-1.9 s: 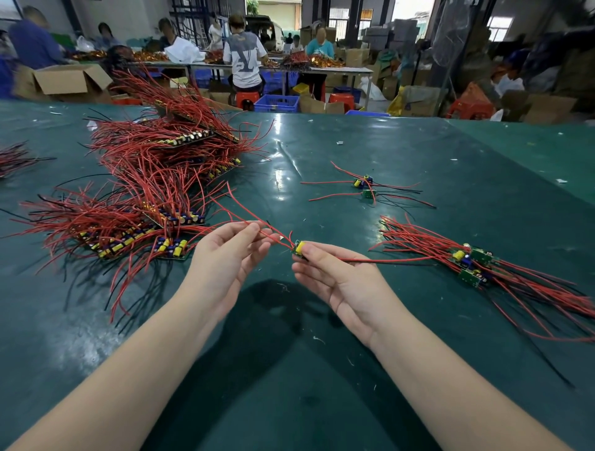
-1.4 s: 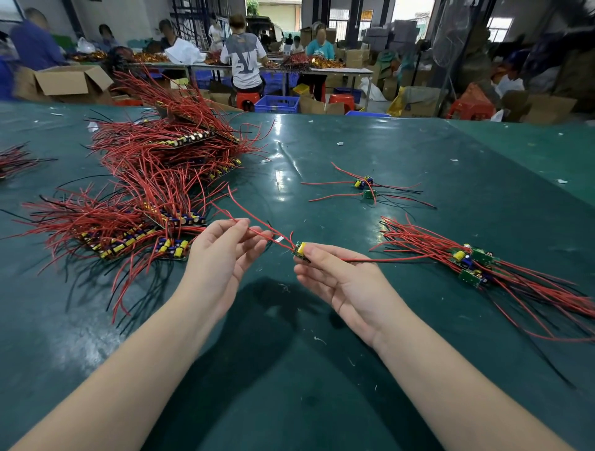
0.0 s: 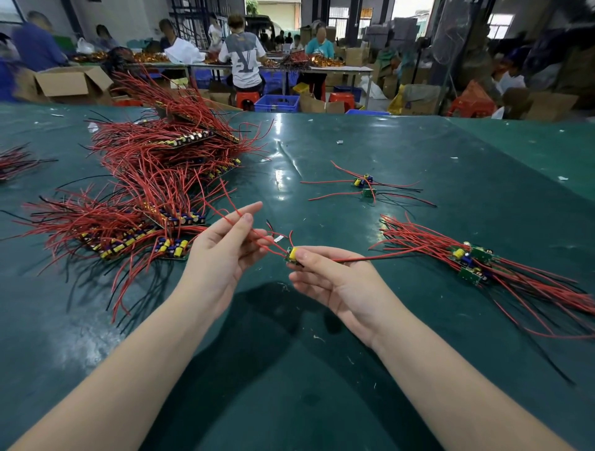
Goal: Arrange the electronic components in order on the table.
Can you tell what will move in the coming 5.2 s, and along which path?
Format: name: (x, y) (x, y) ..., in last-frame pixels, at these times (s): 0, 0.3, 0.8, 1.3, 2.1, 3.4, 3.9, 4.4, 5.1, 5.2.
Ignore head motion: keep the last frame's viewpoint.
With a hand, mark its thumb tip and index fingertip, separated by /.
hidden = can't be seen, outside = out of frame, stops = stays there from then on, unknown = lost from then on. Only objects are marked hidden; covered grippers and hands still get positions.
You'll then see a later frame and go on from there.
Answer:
small circuit board with red and black wires: (292, 255) (297, 253) (325, 245) (425, 250) (466, 256) hidden hidden hidden hidden hidden
small circuit board with red and black wires: hidden hidden hidden hidden hidden (218, 251) (246, 241) (295, 249) (312, 267) (311, 266)
left hand: (250, 215)/(262, 203) (234, 208)/(252, 208) (233, 209)/(254, 213) (246, 215)/(271, 222) (252, 225)/(271, 226) (235, 250)/(234, 251) (252, 247)/(255, 235) (307, 261)/(295, 216) (303, 258)/(316, 255) (301, 257)/(310, 255)
right hand: (298, 256)/(289, 256) (299, 254)/(295, 253) (323, 241)/(324, 245) (416, 243)/(421, 230) (447, 279)/(439, 268) (380, 234)/(371, 220) (418, 244)/(413, 235) (318, 274)/(305, 245) (315, 262)/(316, 258) (313, 264)/(317, 260)

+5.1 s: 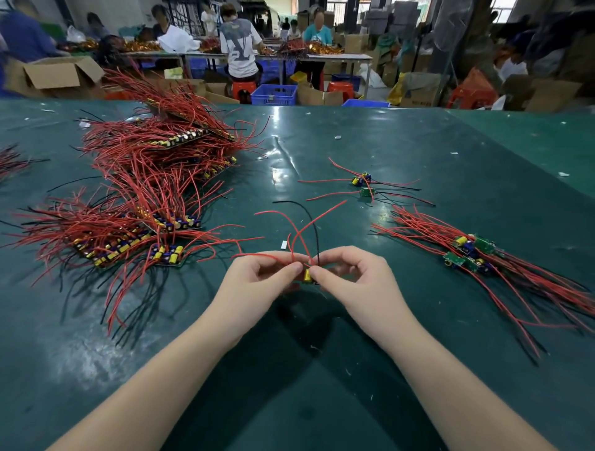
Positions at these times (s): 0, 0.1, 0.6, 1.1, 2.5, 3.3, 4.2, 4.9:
small circuit board with red and black wires: (308, 274) (306, 273) (301, 260) (313, 250) (300, 263) (304, 261) (296, 252) (302, 260)
left hand: (299, 266)/(311, 263) (296, 264)/(306, 262) (279, 249)/(286, 246) (282, 245)/(290, 239) (302, 269)/(281, 255) (313, 277)/(279, 257) (298, 260)/(294, 246) (302, 266)/(299, 256)
right hand: (310, 270)/(311, 266) (309, 272)/(312, 268) (317, 263)/(316, 258) (329, 251)/(334, 246) (314, 265)/(323, 263) (316, 259)/(324, 257) (330, 248)/(329, 241) (335, 251)/(348, 255)

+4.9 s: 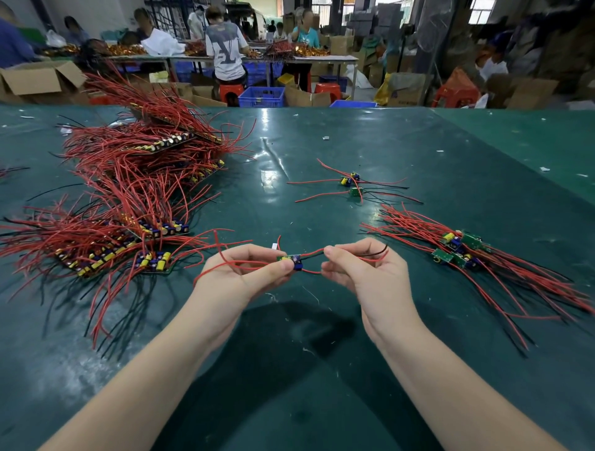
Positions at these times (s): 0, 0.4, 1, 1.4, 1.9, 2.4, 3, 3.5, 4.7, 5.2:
small circuit board with red and black wires: (292, 262) (282, 256) (276, 254) (271, 250) (268, 247) (274, 246) (271, 247) (289, 259) (310, 249) (306, 254)
left hand: (292, 269)/(289, 258) (282, 261)/(280, 253) (275, 258)/(272, 250) (265, 253)/(264, 247) (262, 251)/(260, 243) (267, 250)/(272, 244) (263, 249)/(266, 243) (287, 262)/(285, 254) (249, 232)/(270, 234) (281, 260)/(283, 244)
right hand: (325, 252)/(338, 255) (332, 246)/(337, 241) (352, 230)/(349, 232) (362, 224)/(359, 226) (362, 225)/(362, 225) (385, 212)/(378, 212) (377, 215)/(376, 219) (321, 250)/(313, 255) (315, 255)/(304, 253) (311, 257)/(300, 257)

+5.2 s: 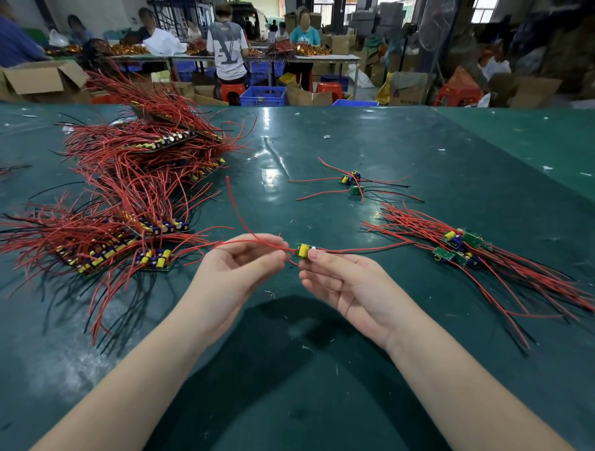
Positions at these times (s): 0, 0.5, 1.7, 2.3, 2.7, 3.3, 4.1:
small circuit board with red and black wires: (306, 252) (297, 258) (314, 247) (312, 249) (303, 261) (317, 246) (302, 252)
left hand: (280, 259)/(282, 243) (267, 244)/(278, 242) (222, 228)/(228, 219) (209, 223)/(230, 222) (210, 226)/(230, 224) (225, 215)/(237, 207) (268, 245)/(280, 235)
right hand: (311, 255)/(299, 255) (298, 266)/(293, 263) (318, 252)/(306, 252) (321, 253)/(310, 255) (311, 264)/(302, 268) (324, 251)/(315, 252) (308, 255)/(297, 257)

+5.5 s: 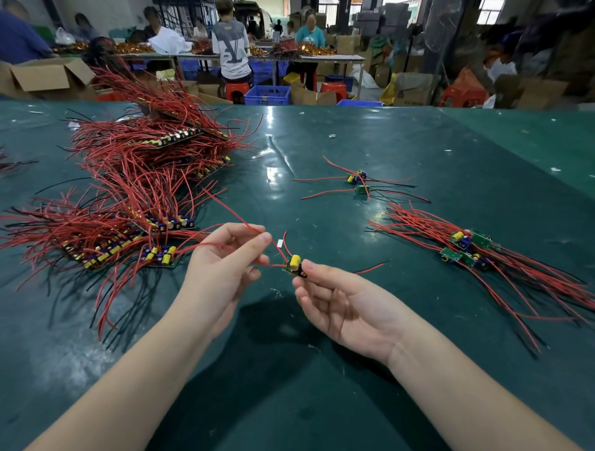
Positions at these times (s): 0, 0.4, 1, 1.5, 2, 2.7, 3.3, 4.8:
small circuit board with red and black wires: (297, 265) (298, 263) (298, 261) (298, 263) (299, 263) (302, 261) (314, 248) (307, 254)
left hand: (269, 237)/(263, 230) (256, 230)/(259, 220) (252, 223)/(249, 211) (241, 230)/(242, 210) (231, 228)/(236, 213) (209, 217)/(225, 223) (246, 222)/(262, 210) (237, 222)/(242, 213)
right hand: (303, 268)/(291, 270) (304, 267)/(292, 269) (304, 265)/(291, 267) (305, 266)/(292, 269) (305, 265)/(295, 269) (307, 265)/(298, 268) (319, 252)/(309, 251) (311, 262)/(301, 259)

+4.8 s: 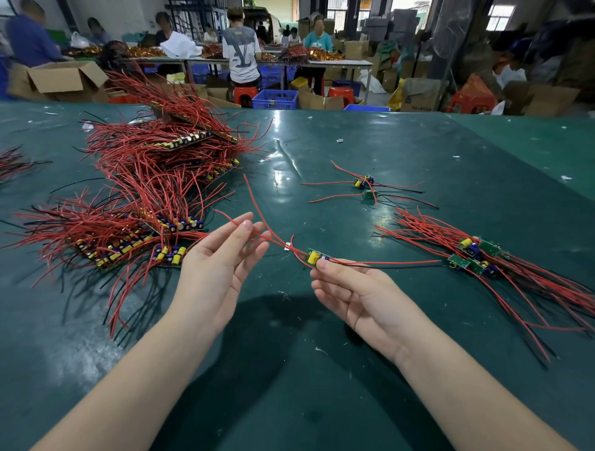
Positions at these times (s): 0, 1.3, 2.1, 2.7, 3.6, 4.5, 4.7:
small circuit board with red and black wires: (316, 259) (314, 263) (313, 260) (314, 260) (305, 266) (310, 262) (311, 261)
left hand: (248, 225)/(252, 217) (222, 214)/(237, 210) (265, 238)/(280, 223) (266, 237)/(274, 224) (249, 221)/(257, 212) (229, 217)/(234, 207) (228, 219)/(232, 210)
right hand: (320, 266)/(311, 264) (319, 266)/(308, 267) (322, 265)/(312, 265) (323, 263)/(312, 265) (313, 271)/(301, 273) (318, 267)/(308, 269) (320, 265)/(309, 267)

